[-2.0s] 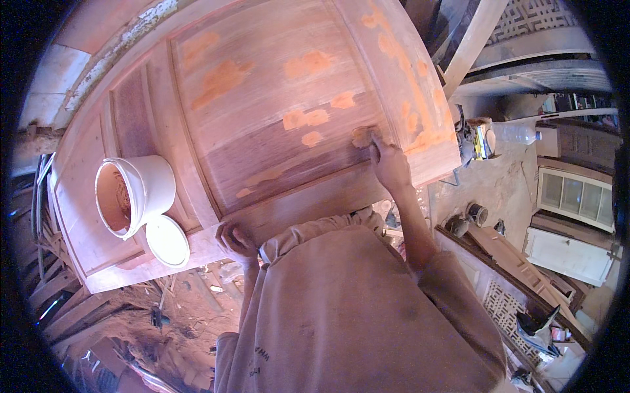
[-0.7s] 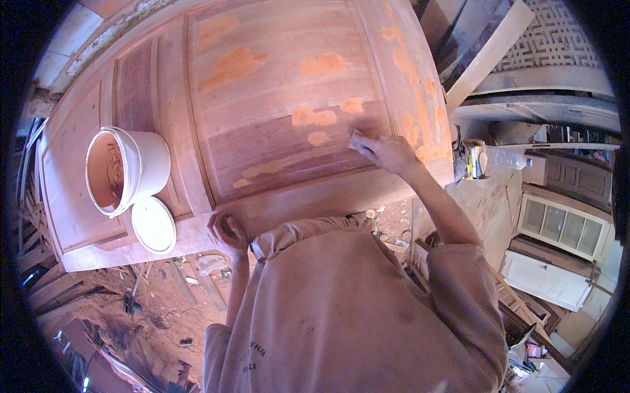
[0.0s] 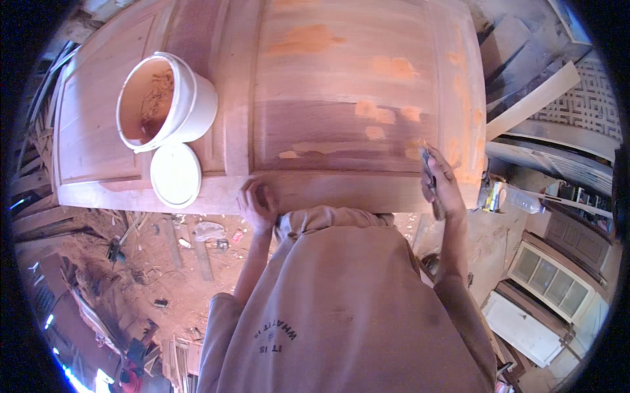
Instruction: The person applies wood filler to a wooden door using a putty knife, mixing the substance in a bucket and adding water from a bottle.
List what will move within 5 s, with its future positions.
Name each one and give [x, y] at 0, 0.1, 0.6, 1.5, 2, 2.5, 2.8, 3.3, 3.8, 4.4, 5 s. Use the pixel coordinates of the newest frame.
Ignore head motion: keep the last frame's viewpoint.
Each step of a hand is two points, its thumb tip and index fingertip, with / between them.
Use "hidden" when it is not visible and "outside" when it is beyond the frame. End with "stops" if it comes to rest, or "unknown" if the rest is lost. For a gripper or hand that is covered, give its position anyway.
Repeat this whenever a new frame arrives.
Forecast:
putty knife with dark handle: [430, 177] [411, 183] [381, 206] [358, 126] [357, 116] [389, 136] [356, 170] [383, 177] [408, 154] [419, 114] [423, 110]
left hand: [267, 187]/[260, 181] [269, 186]/[260, 179] [253, 185]/[245, 173] [151, 191]/[148, 189] [152, 191]/[149, 188] [153, 191]/[150, 188] [153, 191]/[151, 187] [153, 191]/[148, 186] [160, 177]/[145, 175] [169, 179]/[151, 177] [174, 176]/[157, 173]
right hand: [432, 158]/[420, 149] [423, 164]/[405, 166] [396, 190]/[382, 193] [357, 126]/[363, 114] [358, 119]/[356, 107] [376, 130]/[380, 121] [364, 155]/[358, 149] [402, 171]/[387, 165] [421, 148]/[410, 140] [419, 123]/[425, 109] [423, 111]/[423, 108]

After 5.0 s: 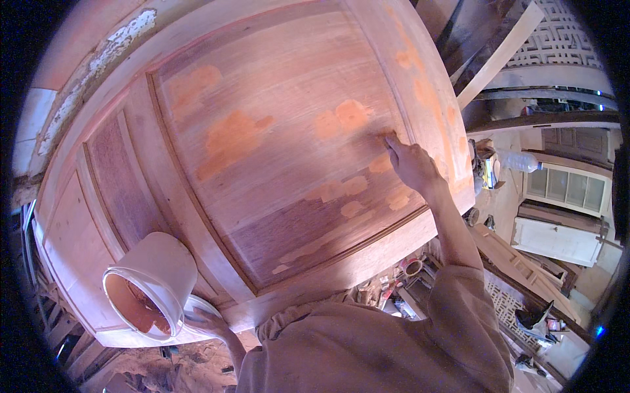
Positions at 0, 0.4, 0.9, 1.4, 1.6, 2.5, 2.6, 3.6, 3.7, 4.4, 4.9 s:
putty knife with dark handle: [392, 147] [381, 114] [360, 107] [357, 88] [373, 106] [350, 88] [356, 95] [369, 86] [370, 76] [375, 105] [367, 72]
right hand: [392, 150]/[390, 142] [377, 120]/[372, 102] [364, 117]/[362, 101] [357, 89]/[356, 80] [373, 107]/[370, 100] [354, 94]/[352, 79] [355, 100]/[355, 87] [369, 89]/[370, 85] [371, 77]/[371, 75] [373, 107]/[372, 95] [368, 76]/[371, 74]

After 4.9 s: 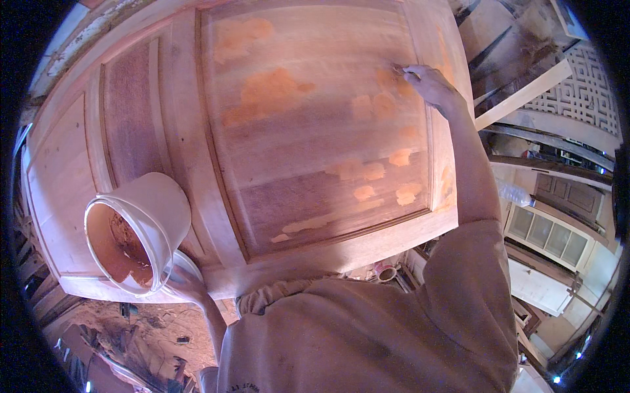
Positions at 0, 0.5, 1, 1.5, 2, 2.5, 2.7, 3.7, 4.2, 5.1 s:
putty knife with dark handle: [408, 75] [421, 95] [411, 106] [410, 108] [416, 95] [419, 115] [422, 142] [345, 252] [347, 252] [387, 260]
left hand: [173, 266]/[157, 271] [177, 268]/[160, 275] [175, 267]/[159, 272] [175, 266]/[159, 271] [173, 264]/[157, 268] [177, 266]/[163, 270] [182, 264]/[166, 269] [179, 256]/[161, 255] [177, 254]/[159, 253] [151, 286]/[140, 283]
right hand: [408, 78]/[409, 77] [419, 96]/[419, 97] [411, 109]/[412, 107] [407, 109]/[410, 97] [413, 94]/[413, 91] [412, 117]/[416, 114] [411, 137]/[409, 129] [343, 256]/[347, 259] [342, 253]/[345, 252] [383, 254]/[387, 250]

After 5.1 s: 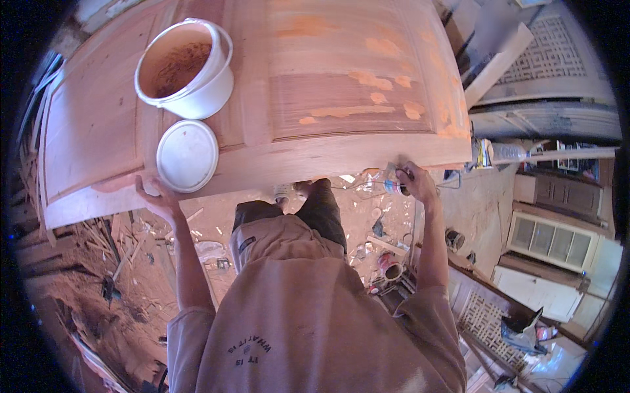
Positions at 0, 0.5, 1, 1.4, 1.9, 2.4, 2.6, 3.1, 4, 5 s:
putty knife with dark handle: [405, 173] [331, 169] [181, 43] [245, 71] [352, 131] [347, 139] stops
clear plastic water bottle: [508, 153] [508, 153] [508, 153] [508, 153] [508, 153] [508, 153] [504, 155] [513, 152] [340, 141] [139, 139]
blue bottle cap: [528, 154] [528, 154] [528, 154] [528, 154] [528, 154] [528, 154] [526, 158] [520, 155] [438, 117] [394, 65]
left hand: [152, 176]/[140, 176] [140, 167]/[125, 173] [142, 167]/[125, 174] [140, 168]/[124, 175] [125, 180]/[119, 181] [200, 173]/[193, 172] [226, 160]/[215, 161] [347, 145]/[347, 133] [337, 172]/[310, 109] [148, 146]/[117, 112]
right hand: [399, 171]/[403, 171] [330, 172]/[338, 171] [215, 57]/[197, 42] [256, 78]/[253, 71] [362, 134]/[365, 127] [513, 165]/[516, 170] [522, 154]/[525, 160] [533, 154]/[533, 160] [403, 144]/[425, 108] [400, 82]/[398, 65]

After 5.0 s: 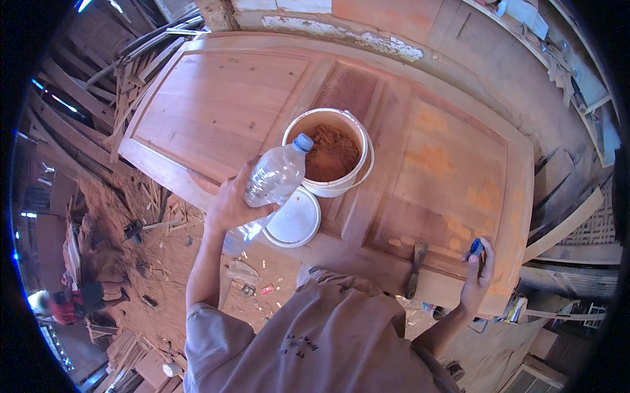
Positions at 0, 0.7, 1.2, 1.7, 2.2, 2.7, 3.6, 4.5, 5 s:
clear plastic water bottle: [266, 189] [257, 191] [256, 193] [256, 188] [256, 188] [254, 187] [253, 187] [328, 234] [343, 240]
blue bottle cap: [476, 247] [487, 247] [484, 243] [483, 244] [483, 245] [482, 244] [482, 243] [360, 225] [384, 235]
left hand: [276, 206]/[259, 157] [265, 205]/[257, 155] [261, 204]/[256, 155] [257, 206]/[256, 156] [256, 204]/[258, 154] [258, 205]/[258, 154] [256, 206]/[254, 155] [321, 255]/[321, 205] [333, 262]/[344, 215]
right hand: [474, 256]/[480, 240] [487, 254]/[491, 240] [485, 251]/[489, 237] [483, 251]/[487, 237] [482, 252]/[487, 238] [482, 251]/[487, 237] [481, 251]/[486, 237] [371, 231]/[362, 209] [386, 240]/[390, 219]

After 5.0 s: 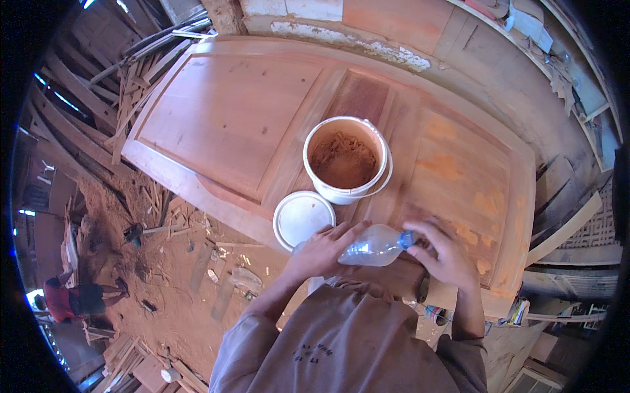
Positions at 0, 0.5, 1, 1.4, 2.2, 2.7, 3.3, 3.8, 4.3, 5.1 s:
putty knife with dark handle: [424, 283] [427, 279] [429, 274] [440, 196] [346, 161] [342, 175] [359, 164] [353, 175] [350, 153] [365, 167]
clear plastic water bottle: [362, 247] [351, 246] [261, 216] [231, 205] [264, 207] [262, 195] [260, 192] [259, 192] [258, 190] [264, 187]
blue bottle cap: [414, 239] [386, 223] [226, 189] [192, 198] [252, 211] [246, 193] [240, 187] [241, 186] [236, 182] [248, 180]
left hand: [352, 268]/[366, 222] [350, 266]/[342, 219] [280, 227]/[231, 210] [247, 203]/[204, 208] [288, 217]/[242, 199] [286, 204]/[243, 187] [284, 199]/[241, 182] [283, 200]/[243, 182] [283, 197]/[239, 181] [287, 197]/[251, 179]
right hand: [409, 245]/[412, 225] [372, 224]/[392, 221] [421, 286]/[439, 279] [447, 217]/[442, 199] [363, 161]/[355, 160] [365, 171]/[358, 170] [377, 168]/[371, 169] [367, 174]/[367, 176] [368, 157]/[370, 161] [375, 162]/[374, 167]

